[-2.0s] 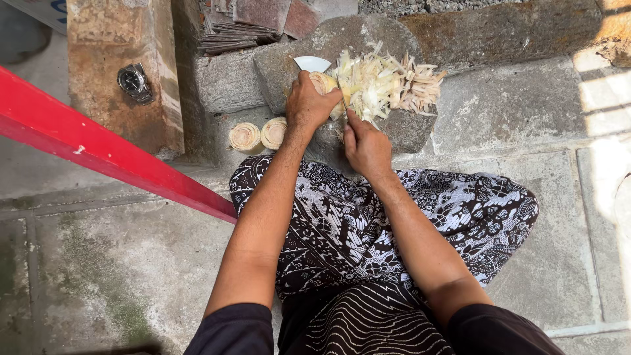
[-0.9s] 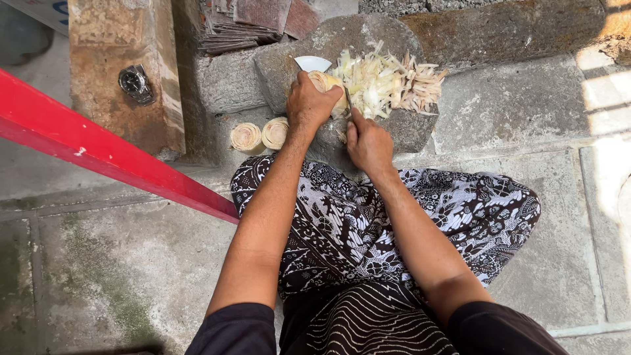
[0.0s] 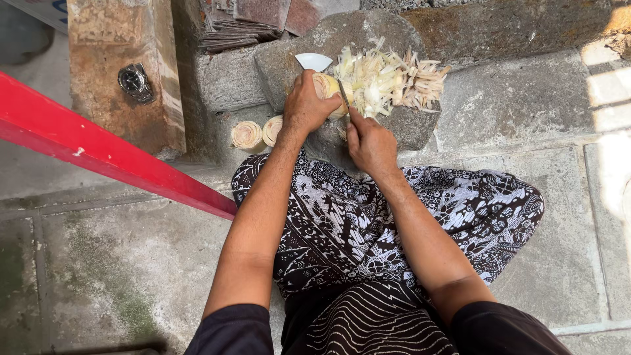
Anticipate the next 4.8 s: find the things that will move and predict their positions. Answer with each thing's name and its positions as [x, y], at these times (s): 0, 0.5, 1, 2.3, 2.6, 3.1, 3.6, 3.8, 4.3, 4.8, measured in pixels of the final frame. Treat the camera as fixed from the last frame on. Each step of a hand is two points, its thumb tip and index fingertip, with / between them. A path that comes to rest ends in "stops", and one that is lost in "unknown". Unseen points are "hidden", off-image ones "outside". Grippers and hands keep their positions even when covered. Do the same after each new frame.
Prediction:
peeled bamboo shoot piece: [328, 90] [328, 89] [329, 90] [331, 90] [331, 90] [326, 87] [320, 84] stops
small kitchen knife: [344, 97] [346, 94] [342, 78] [343, 79] [348, 90] [351, 86] [336, 92] [337, 90] [335, 86] [335, 82]
left hand: [338, 99]/[311, 73] [338, 96]/[310, 74] [338, 99]/[311, 75] [338, 100]/[312, 75] [339, 99]/[314, 75] [333, 90]/[303, 76] [331, 84]/[295, 75] stops
right hand: [350, 126]/[352, 108] [351, 123]/[353, 105] [346, 107]/[349, 93] [350, 107]/[352, 94] [355, 120]/[357, 104] [355, 112]/[358, 96] [340, 127]/[343, 109] [340, 124]/[343, 105] [339, 118]/[342, 99] [339, 117]/[342, 97]

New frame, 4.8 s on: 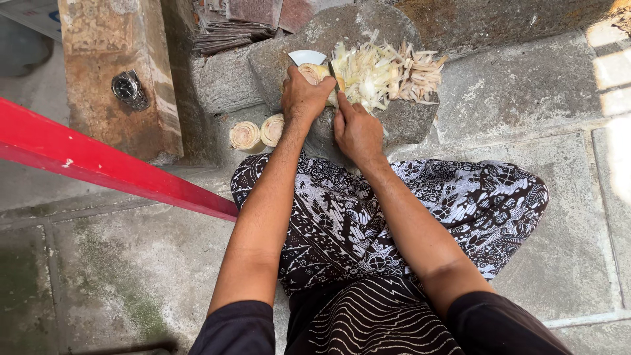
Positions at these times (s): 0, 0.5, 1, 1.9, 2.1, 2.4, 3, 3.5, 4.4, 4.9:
small kitchen knife: [333, 77] [337, 87] [338, 93] [337, 75] [336, 73] [342, 87] [341, 85] [331, 86] [332, 86] [329, 73]
right hand: [339, 112]/[341, 92] [342, 122]/[344, 103] [343, 126]/[345, 106] [341, 109]/[344, 89] [342, 107]/[345, 89] [346, 118]/[348, 100] [345, 113]/[347, 98] [338, 118]/[339, 99] [339, 121]/[341, 102] [335, 108]/[337, 88]

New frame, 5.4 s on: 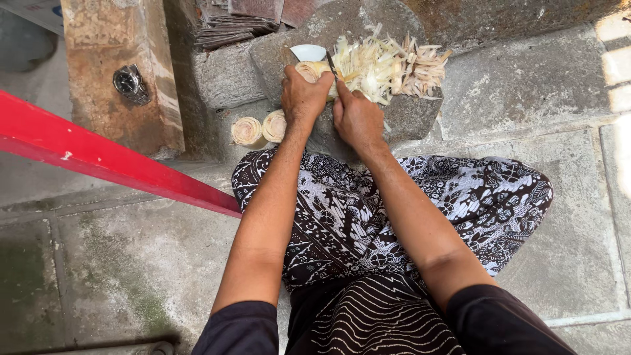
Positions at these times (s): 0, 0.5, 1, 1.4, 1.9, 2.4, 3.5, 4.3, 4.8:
small kitchen knife: [332, 68] [337, 78] [341, 88] [338, 76] [341, 70] [335, 84] [337, 78] [346, 75] [332, 83]
right hand: [338, 100]/[341, 80] [342, 112]/[345, 93] [346, 118]/[348, 100] [342, 106]/[345, 91] [346, 98]/[347, 85] [342, 118]/[343, 99] [345, 109]/[347, 92] [347, 97]/[350, 82] [341, 116]/[343, 99]

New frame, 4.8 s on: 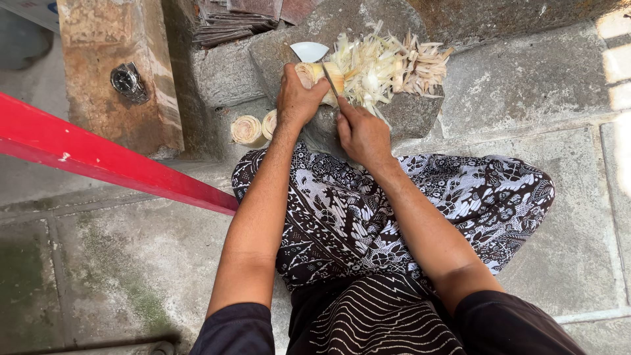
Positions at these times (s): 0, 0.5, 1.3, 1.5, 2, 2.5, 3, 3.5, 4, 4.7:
small kitchen knife: [330, 82] [330, 81] [330, 75] [329, 68] [330, 67] [333, 71] [335, 71] [340, 72] [353, 77] [330, 82]
right hand: [340, 115]/[342, 97] [341, 115]/[340, 95] [342, 110]/[343, 92] [339, 99]/[339, 82] [341, 99]/[342, 83] [342, 103]/[344, 86] [341, 99]/[344, 84] [345, 97]/[347, 84] [356, 105]/[360, 94] [342, 116]/[340, 97]

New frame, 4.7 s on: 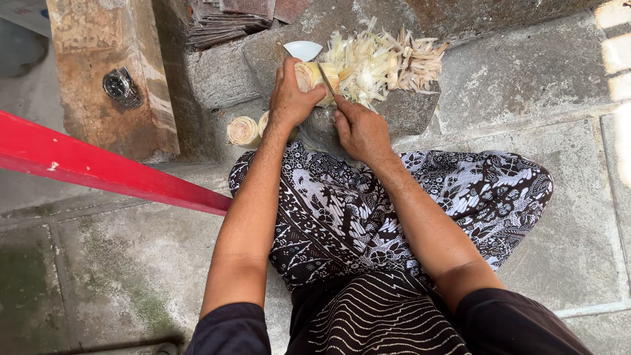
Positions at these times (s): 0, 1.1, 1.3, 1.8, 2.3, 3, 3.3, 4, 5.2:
small kitchen knife: [325, 80] [335, 75] [336, 74] [326, 78] [339, 79] [342, 83] [332, 81] [332, 78] [325, 79]
left hand: [322, 88]/[297, 61] [326, 92]/[304, 60] [326, 94]/[306, 61] [331, 101]/[311, 62] [329, 101]/[312, 64] [323, 95]/[300, 62] [319, 87]/[289, 64] [320, 78]/[285, 66] [320, 76]/[284, 63]
right hand: [338, 114]/[336, 95] [345, 102]/[345, 87] [347, 104]/[347, 90] [338, 107]/[337, 90] [346, 102]/[347, 90] [348, 107]/[349, 92] [339, 110]/[343, 95] [341, 111]/[341, 95] [334, 113]/[334, 94]

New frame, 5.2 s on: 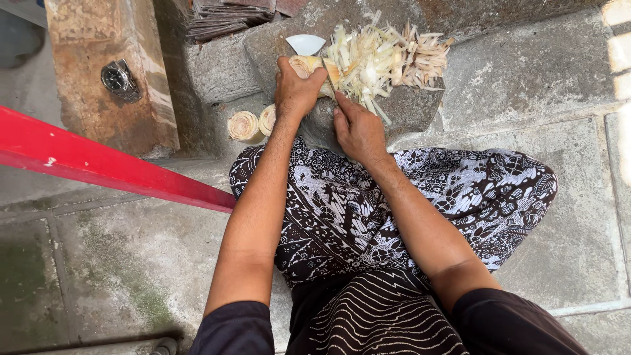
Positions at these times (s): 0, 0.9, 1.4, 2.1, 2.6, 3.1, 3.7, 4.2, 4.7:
small kitchen knife: [328, 77] [324, 65] [325, 66] [325, 63] [329, 65] [334, 74] [357, 62] [328, 79] [328, 77]
right hand: [337, 112]/[338, 92] [332, 102]/[333, 84] [332, 104]/[334, 83] [333, 97]/[335, 79] [336, 99]/[338, 80] [341, 105]/[343, 89] [357, 93]/[363, 77] [338, 113]/[338, 94] [337, 109]/[337, 91]

